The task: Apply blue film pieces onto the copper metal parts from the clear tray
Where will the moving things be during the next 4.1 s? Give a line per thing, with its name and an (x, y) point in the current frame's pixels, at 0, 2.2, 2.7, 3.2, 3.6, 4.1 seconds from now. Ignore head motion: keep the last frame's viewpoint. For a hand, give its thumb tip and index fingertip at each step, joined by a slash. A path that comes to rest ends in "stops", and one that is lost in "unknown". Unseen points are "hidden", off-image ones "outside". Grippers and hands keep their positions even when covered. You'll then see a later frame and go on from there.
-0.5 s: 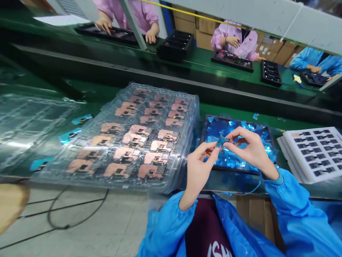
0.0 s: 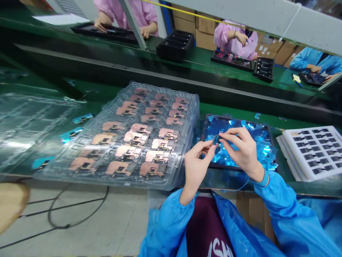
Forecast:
copper metal part with blue film: hidden hidden (286, 121) (253, 114) (233, 135) (228, 139)
right hand: (223, 139)/(219, 136) (288, 121)/(293, 120) (280, 117)/(285, 117) (255, 122)/(254, 99) (236, 136)/(238, 136) (234, 141)/(227, 140)

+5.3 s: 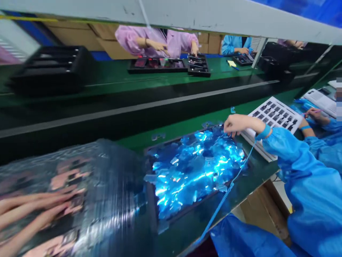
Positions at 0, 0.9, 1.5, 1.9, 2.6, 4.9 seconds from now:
copper metal part with blue film: hidden (193, 126) (163, 204) (160, 201) (159, 203) hidden
right hand: (225, 130)/(225, 130) (196, 136)/(179, 108) (164, 203)/(169, 202) (168, 195)/(160, 198) (185, 207)/(174, 218) (193, 148)/(178, 117)

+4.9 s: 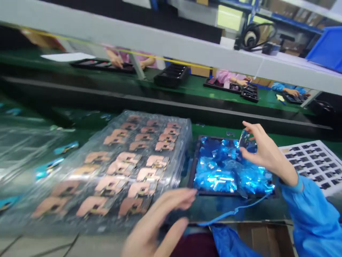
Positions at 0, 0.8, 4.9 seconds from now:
copper metal part with blue film: (244, 138) (206, 180) hidden
left hand: (192, 208)/(198, 189) (204, 186)/(206, 179) (183, 186)/(184, 168)
right hand: (242, 146)/(243, 122) (211, 178)/(210, 178) (206, 164)/(197, 134)

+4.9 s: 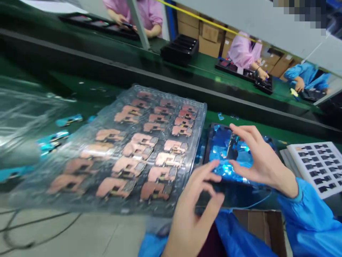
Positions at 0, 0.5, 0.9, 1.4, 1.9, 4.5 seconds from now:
copper metal part with blue film: (232, 146) (224, 171) (223, 168) (215, 164) (168, 138) hidden
left hand: (220, 182)/(214, 161) (223, 177)/(225, 175) (227, 175)/(223, 165) (216, 170)/(212, 162) (173, 141)/(172, 140) (209, 194)/(217, 189)
right hand: (232, 158)/(231, 126) (226, 172)/(226, 170) (230, 165)/(224, 165) (238, 185)/(231, 189) (263, 156)/(263, 157) (247, 125)/(249, 125)

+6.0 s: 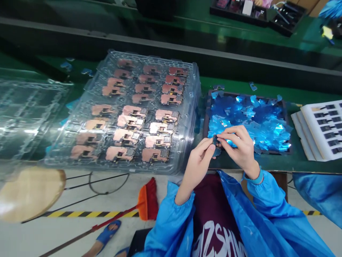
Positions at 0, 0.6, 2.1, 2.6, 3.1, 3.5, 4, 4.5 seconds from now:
copper metal part with blue film: hidden hidden hidden (265, 89) (240, 94) (221, 131) stops
left hand: (216, 144)/(222, 141) (210, 139)/(214, 135) unknown
right hand: (220, 137)/(216, 137) (228, 160)/(219, 161) (267, 121)/(264, 124) (261, 91)/(265, 90) (243, 106)/(244, 88) (224, 135)/(223, 128) (228, 131)/(221, 129) (234, 144)/(226, 144)

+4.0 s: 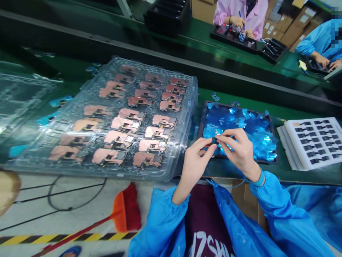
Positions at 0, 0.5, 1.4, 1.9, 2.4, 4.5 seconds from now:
left hand: (217, 146)/(218, 142) (215, 143)/(216, 137) (156, 83)/(152, 87) unknown
right hand: (221, 140)/(215, 138) (226, 151)/(219, 152) (258, 127)/(257, 126) (235, 100)/(245, 104) (248, 108)/(256, 101) (255, 127)/(256, 128)

